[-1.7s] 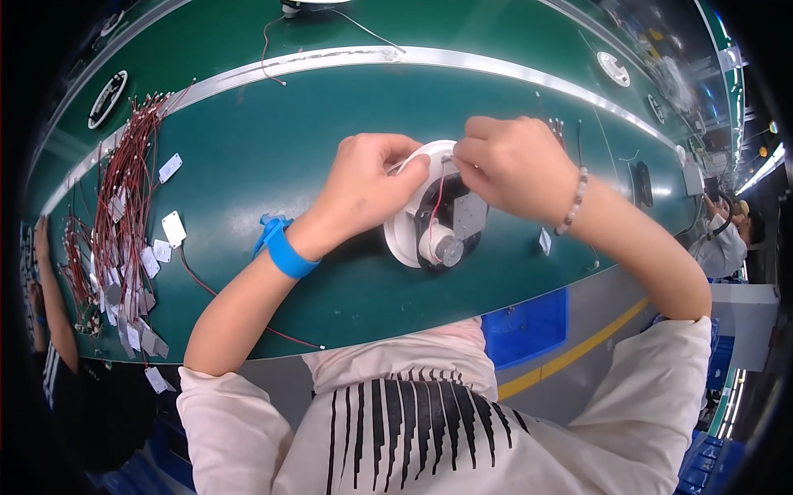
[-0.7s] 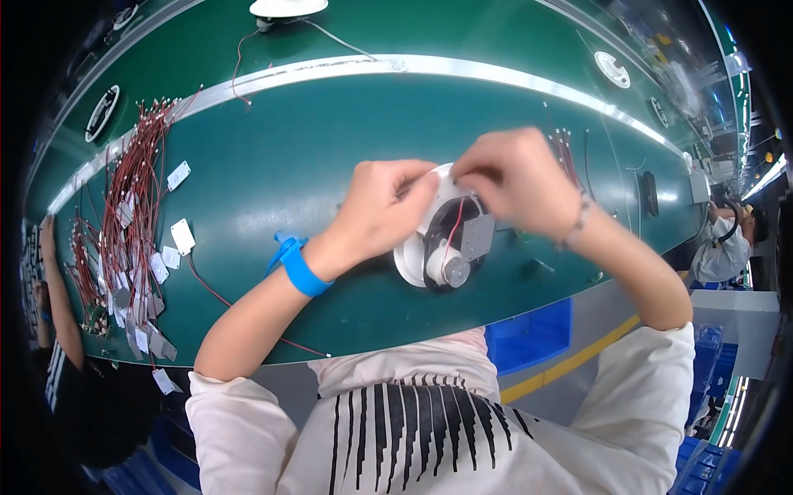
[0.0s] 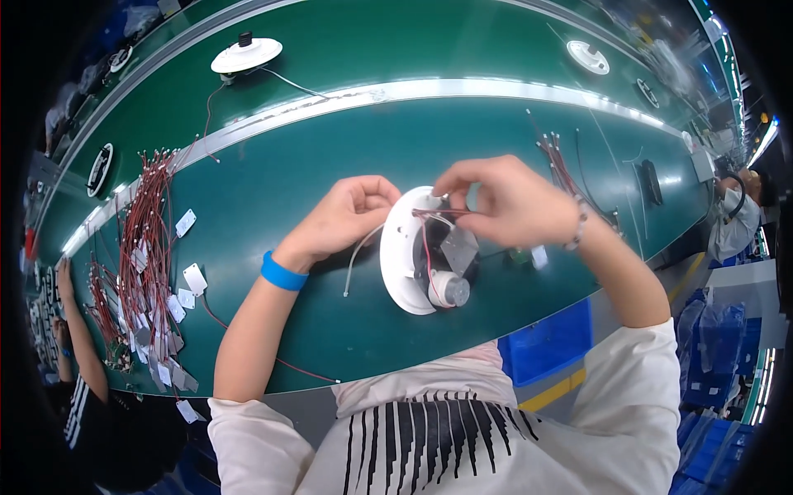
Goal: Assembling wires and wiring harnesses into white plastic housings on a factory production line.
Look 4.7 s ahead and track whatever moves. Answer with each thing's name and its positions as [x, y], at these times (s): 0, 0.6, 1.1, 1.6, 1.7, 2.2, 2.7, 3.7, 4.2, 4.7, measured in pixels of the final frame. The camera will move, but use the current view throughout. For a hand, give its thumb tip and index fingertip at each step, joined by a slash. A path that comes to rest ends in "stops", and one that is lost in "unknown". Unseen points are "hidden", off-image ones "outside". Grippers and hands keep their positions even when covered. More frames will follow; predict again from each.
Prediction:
white round housing with motor: [424, 251] [403, 262] [400, 257] [418, 258] [425, 257] [436, 251] [438, 255] [440, 293] [222, 245] [93, 255]
pair of red wires with small boards: [468, 215] [453, 203] [440, 204] [420, 235] [399, 257] [386, 251] [363, 274] [349, 309] hidden hidden
left hand: [401, 213]/[401, 210] [376, 199]/[396, 210] [373, 218]/[359, 220] [395, 214]/[369, 236] [395, 210]/[374, 235] [396, 208]/[385, 234] [394, 212]/[397, 237] [425, 226]/[441, 255] [199, 263]/[185, 259] [97, 256]/[87, 258]
right hand: [467, 217]/[451, 201] [499, 208]/[496, 201] [492, 235]/[492, 223] [446, 250]/[442, 237] [431, 243]/[421, 229] [480, 217]/[463, 198] [468, 221]/[454, 196] [440, 240]/[414, 223] [422, 236]/[407, 222] [397, 244]/[395, 243]

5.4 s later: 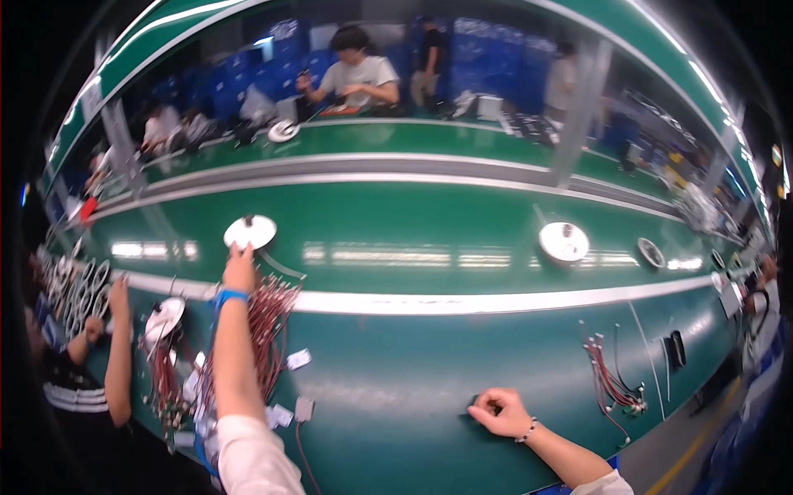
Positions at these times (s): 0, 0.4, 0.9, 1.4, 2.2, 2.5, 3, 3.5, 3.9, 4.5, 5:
white round housing with motor: [250, 234] [248, 232] [331, 196] [480, 401] [489, 414] [494, 415] [495, 417] [496, 425] [496, 428] stops
left hand: [251, 268]/[253, 240] [249, 242]/[248, 238] [311, 204]/[306, 213] [456, 386]/[453, 387] [462, 405]/[467, 412] [467, 404]/[473, 411] [465, 404]/[473, 410] [471, 414]/[472, 423] [473, 419]/[473, 426] [474, 418]/[475, 415] [476, 419]/[482, 415]
right hand: [476, 408]/[485, 413] [481, 404]/[487, 410] [486, 402]/[485, 378] [484, 439]/[491, 381] [510, 472]/[487, 451] [516, 463]/[504, 456] [542, 486]/[535, 477] [517, 446]/[519, 427] [522, 431]/[520, 428] [495, 425]/[494, 421] [494, 427]/[469, 411]

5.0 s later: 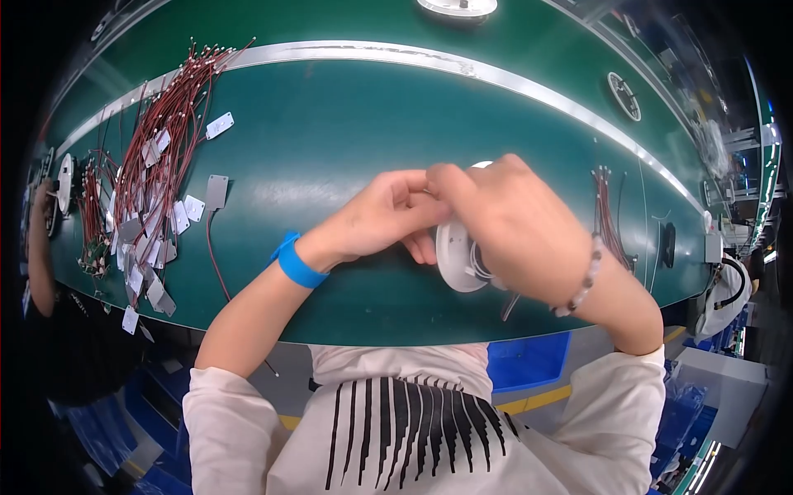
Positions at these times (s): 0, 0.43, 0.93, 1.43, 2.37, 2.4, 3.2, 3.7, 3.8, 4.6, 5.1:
white round housing with motor: [473, 235] [465, 236] [469, 229] [474, 222] [480, 234] [476, 234] [483, 216] [495, 216] stops
red wire with white LED board: [211, 247] [211, 247] [211, 247] [211, 247] [211, 247] [211, 247] [207, 245] [227, 191] [269, 154] [322, 177] [294, 178]
red wire with green circuit board: [608, 271] [608, 271] [608, 271] [608, 271] [608, 271] [608, 271] [608, 271] [596, 258] [594, 256] [578, 239] [622, 228]
left hand: [451, 204]/[458, 203] [444, 209]/[457, 199] [438, 206]/[454, 194] [431, 178]/[440, 180] [405, 185]/[428, 128] [415, 193]/[439, 136] [225, 317]/[239, 300] [212, 164]/[214, 151] [251, 103]/[258, 94] [320, 129]/[326, 128] [294, 118]/[306, 116]
right hand: [479, 220]/[445, 184] [478, 211]/[459, 194] [474, 202]/[492, 192] [468, 160]/[457, 158] [495, 181]/[488, 182] [494, 182]/[488, 183] [515, 164]/[509, 166] [592, 215]/[594, 212] [604, 242]/[610, 238] [587, 288]/[592, 287] [625, 273]/[627, 273]

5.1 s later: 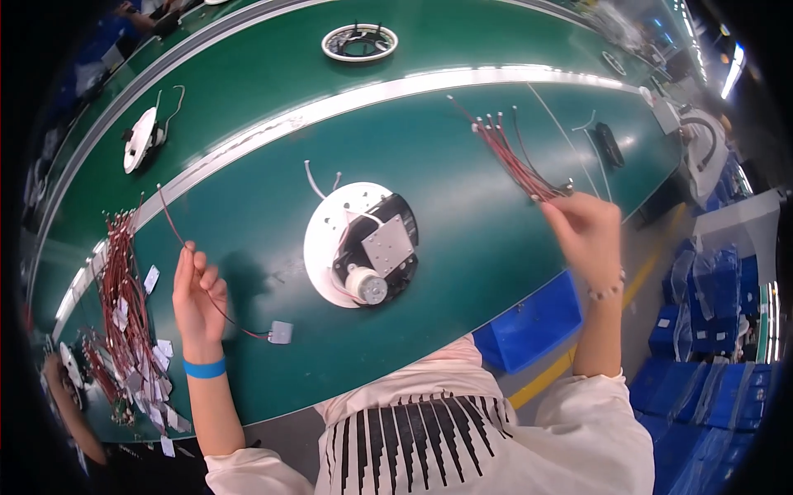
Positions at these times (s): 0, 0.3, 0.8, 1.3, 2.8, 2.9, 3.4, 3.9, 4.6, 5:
white round housing with motor: [361, 245] [361, 245] [361, 245] [361, 245] [361, 245] [365, 244] [364, 243] [358, 247] [380, 251] [378, 261]
red wire with white LED board: [208, 297] [264, 287] [440, 284] [512, 284] [421, 195] [416, 199] [406, 195] [374, 210] [454, 209] [393, 220]
red wire with green circuit board: [511, 171] [322, 314] [455, 280] [516, 295] [426, 203] [423, 208] [407, 203] [372, 217] [470, 214] [410, 224]
left hand: [186, 253]/[194, 247] [261, 291]/[281, 283] [420, 333]/[361, 222] [232, 111]/[241, 108] [311, 200]/[321, 182] [328, 187]/[345, 179] [332, 182]/[351, 191] [324, 188]/[349, 200] [327, 217]/[340, 215] [325, 222]/[333, 217]
right hand: [548, 211]/[551, 208] [400, 340]/[400, 337] [431, 311]/[412, 270] [557, 269]/[547, 271] [403, 199]/[406, 194] [395, 198]/[399, 192] [405, 198]/[410, 192] [367, 208]/[372, 204] [364, 213]/[362, 208] [348, 203]/[342, 198]

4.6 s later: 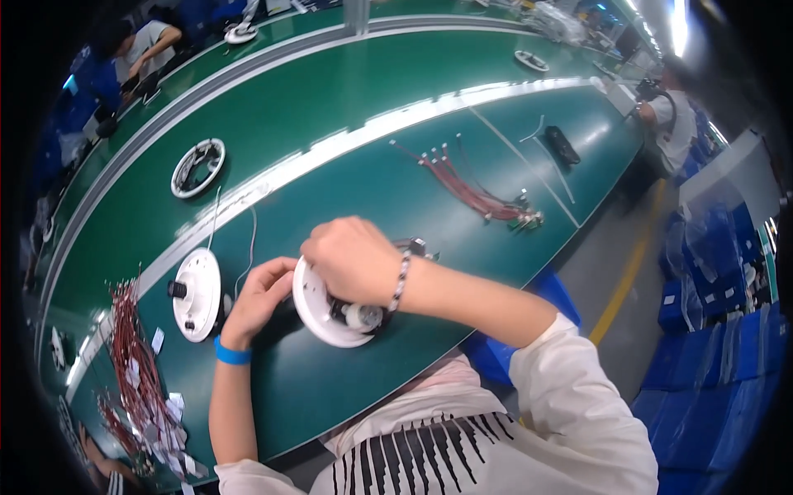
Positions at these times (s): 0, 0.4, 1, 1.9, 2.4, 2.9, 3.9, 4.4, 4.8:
white round housing with motor: [342, 297] [344, 304] [388, 298] [231, 349] [96, 376] [109, 367] [109, 367] [109, 367] hidden
white round housing with motor: [198, 295] [198, 295] [198, 295] [198, 295] [198, 295] [198, 295] [287, 261] [336, 278] [358, 285]
red wire with white LED board: [403, 246] [355, 266] [316, 273] hidden hidden hidden hidden hidden hidden
red wire with green circuit board: [411, 250] [371, 265] [322, 276] hidden hidden hidden hidden hidden hidden
left hand: [297, 273]/[309, 269] [295, 278]/[303, 272] [216, 271]/[216, 263] [277, 402]/[250, 401] [108, 380]/[100, 384] [231, 312]/[212, 286] [250, 268]/[241, 250] [305, 283]/[304, 266] [329, 296]/[323, 277]
right hand: [325, 265]/[322, 261] [309, 258]/[306, 255] [368, 258]/[362, 263] [360, 263]/[359, 271] [354, 262]/[355, 268] [356, 281]/[354, 285] [329, 277]/[312, 241] [350, 221]/[348, 223] [351, 241]/[346, 235]

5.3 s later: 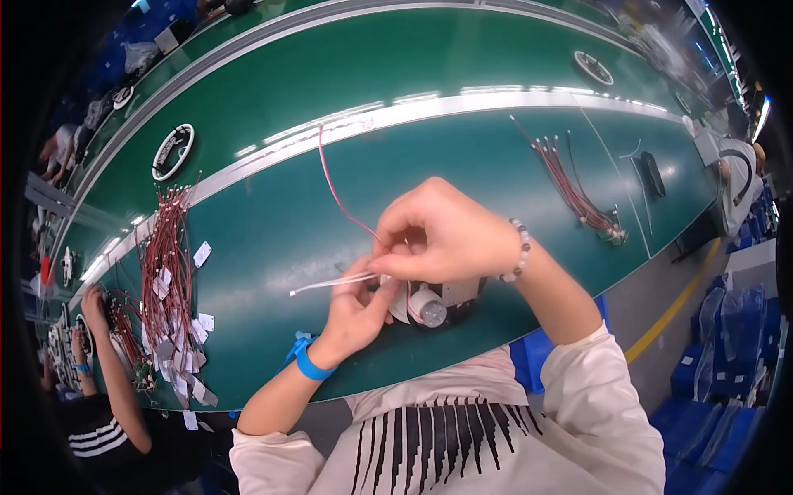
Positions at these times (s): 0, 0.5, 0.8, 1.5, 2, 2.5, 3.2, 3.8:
white round housing with motor: [429, 287] [430, 277] [435, 276] [432, 270] [447, 271] stops
left hand: [399, 281]/[397, 256] [399, 280]/[398, 256] [400, 278]/[400, 252] [395, 275]/[394, 255] [407, 285]/[407, 266] [413, 285]/[410, 264] [417, 293]/[415, 267] [419, 294]/[419, 264]
right hand: [384, 268]/[393, 255] [391, 242]/[416, 212] [392, 257]/[431, 232] [437, 230]/[422, 224] [531, 194]/[504, 194] [493, 236]/[491, 235] [467, 237]/[457, 233] [462, 232]/[453, 230]

